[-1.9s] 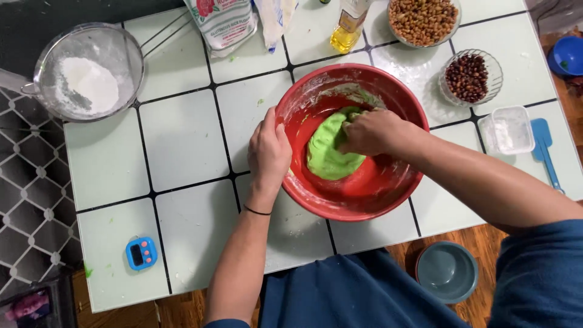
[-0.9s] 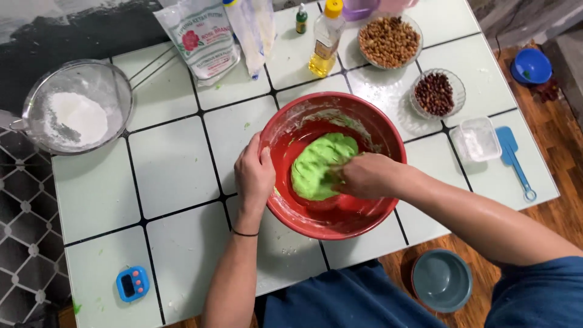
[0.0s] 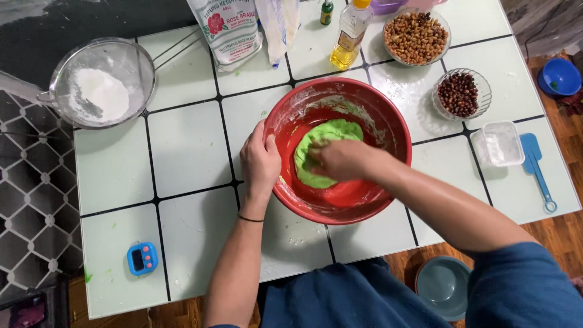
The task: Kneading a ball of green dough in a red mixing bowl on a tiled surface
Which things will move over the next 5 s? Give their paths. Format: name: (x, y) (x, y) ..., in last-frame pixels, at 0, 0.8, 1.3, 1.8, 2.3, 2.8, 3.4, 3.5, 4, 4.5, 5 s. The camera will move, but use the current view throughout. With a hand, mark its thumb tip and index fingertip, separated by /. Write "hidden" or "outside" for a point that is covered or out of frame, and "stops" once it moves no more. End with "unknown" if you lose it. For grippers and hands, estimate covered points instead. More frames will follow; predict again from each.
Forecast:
green dough: (327, 152) (332, 159) (334, 170) (334, 159) (328, 162) (327, 159) (328, 162) (327, 161) (330, 161) stops
red mixing bowl: (336, 150) (338, 151) (342, 157) (342, 157) (342, 156) (343, 156) stops
right hand: (309, 170)/(323, 173) (354, 171)/(361, 172) (328, 172)/(321, 146) (333, 153)/(331, 144) (345, 159)/(344, 147) (306, 173)/(324, 166) (320, 169)/(301, 155) (317, 156)/(304, 150) (336, 209)/(319, 207) (361, 192)/(368, 199) (349, 151)/(363, 158)

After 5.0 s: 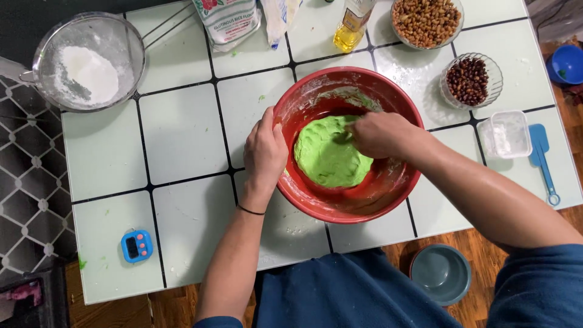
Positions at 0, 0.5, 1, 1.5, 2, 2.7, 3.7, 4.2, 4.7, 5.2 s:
green dough: (333, 151) (332, 152) (333, 151) (331, 149) (331, 151) (330, 151) (332, 147) (322, 148) stops
red mixing bowl: (348, 145) (348, 144) (349, 145) (349, 144) (349, 145) (347, 144) (349, 142) (335, 143) stops
left hand: (276, 128)/(274, 109) (278, 128)/(275, 106) (278, 129)/(275, 108) (277, 127)/(275, 107) (278, 127)/(276, 107) (277, 126)/(274, 106) (278, 130)/(275, 109) (279, 103)/(282, 81) (283, 97)/(287, 77) (280, 100)/(282, 79)
right hand: (350, 139)/(365, 146) (321, 150)/(301, 142) (280, 148)/(299, 168) (310, 187)/(320, 192) (335, 180)/(346, 188) (321, 140)/(335, 142) (339, 130)/(353, 136) (323, 167)/(347, 168) (315, 163)/(340, 173) (302, 162)/(309, 168)

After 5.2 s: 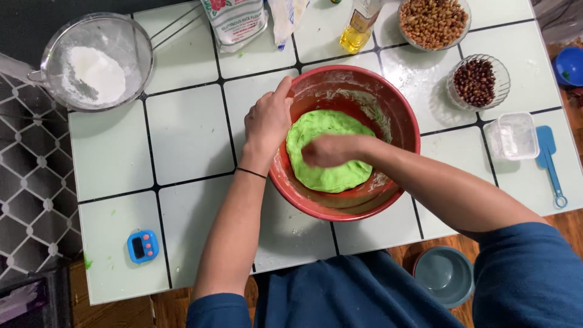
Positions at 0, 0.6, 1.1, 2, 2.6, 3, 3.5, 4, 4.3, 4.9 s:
red mixing bowl: (343, 142) (342, 145) (345, 146) (353, 147) (353, 149) (353, 147) (355, 149) (353, 146) (355, 139) (357, 141)
left hand: (288, 101)/(289, 79) (288, 105)/(289, 84) (286, 110)/(287, 87) (289, 117)/(287, 95) (287, 119)/(284, 97) (288, 118)/(286, 96) (290, 118)/(289, 96) (290, 118)/(289, 95) (286, 119)/(282, 96) (288, 122)/(285, 101)
right hand: (308, 163)/(315, 168) (328, 134)/(341, 143) (365, 151)/(374, 158) (315, 136)/(324, 142) (300, 178)/(309, 180) (320, 194)/(329, 197) (349, 197)/(349, 192) (334, 146)/(366, 152) (341, 145)/(356, 153) (327, 121)/(340, 126)

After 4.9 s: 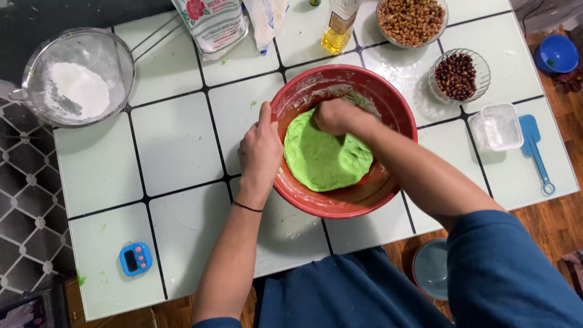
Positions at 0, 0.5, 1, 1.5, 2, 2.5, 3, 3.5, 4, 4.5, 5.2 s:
red mixing bowl: (343, 141) (343, 149) (340, 152) (341, 154) (343, 153) (343, 155) (343, 154) (345, 155) (344, 151) (343, 156) (344, 156)
left hand: (273, 126)/(269, 105) (274, 127)/(271, 106) (272, 128)/(267, 108) (273, 128)/(270, 109) (273, 131)/(268, 112) (274, 132)/(271, 111) (275, 133)/(271, 112) (274, 136)/(272, 111) stops
right hand: (314, 123)/(327, 126) (309, 141)/(315, 148) (304, 138)/(299, 142) (287, 137)/(305, 149) (291, 151)/(315, 158) (293, 149)/(312, 153) (312, 132)/(329, 135) (307, 141)/(325, 147) (355, 136)/(361, 139) (324, 147)/(331, 142) (310, 176)/(326, 176)

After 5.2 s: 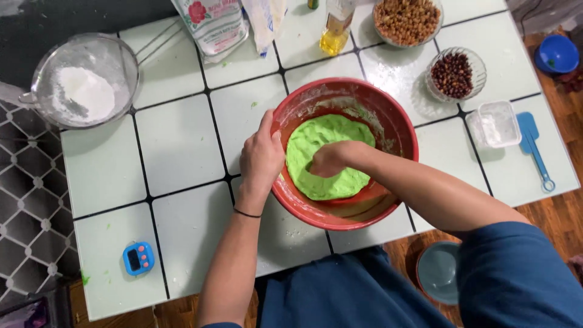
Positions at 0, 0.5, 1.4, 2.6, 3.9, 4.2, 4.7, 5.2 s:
right hand: (311, 175)/(327, 175) (326, 154)/(346, 159) (346, 192)/(363, 194) (285, 160)/(303, 170) (314, 143)/(329, 143) (336, 141)/(359, 150) (315, 125)/(328, 132) (308, 123)/(312, 127)

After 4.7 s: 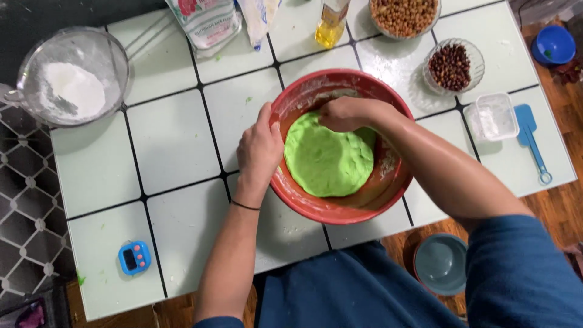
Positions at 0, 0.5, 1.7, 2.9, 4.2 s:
left hand: (275, 126)/(271, 105) (274, 127)/(271, 106) (275, 125)/(272, 104) (276, 120)/(270, 99) (319, 139)/(322, 131)
right hand: (310, 119)/(324, 127) (304, 118)/(308, 122) (320, 165)/(340, 166) (334, 171)/(317, 159) (345, 187)/(330, 173)

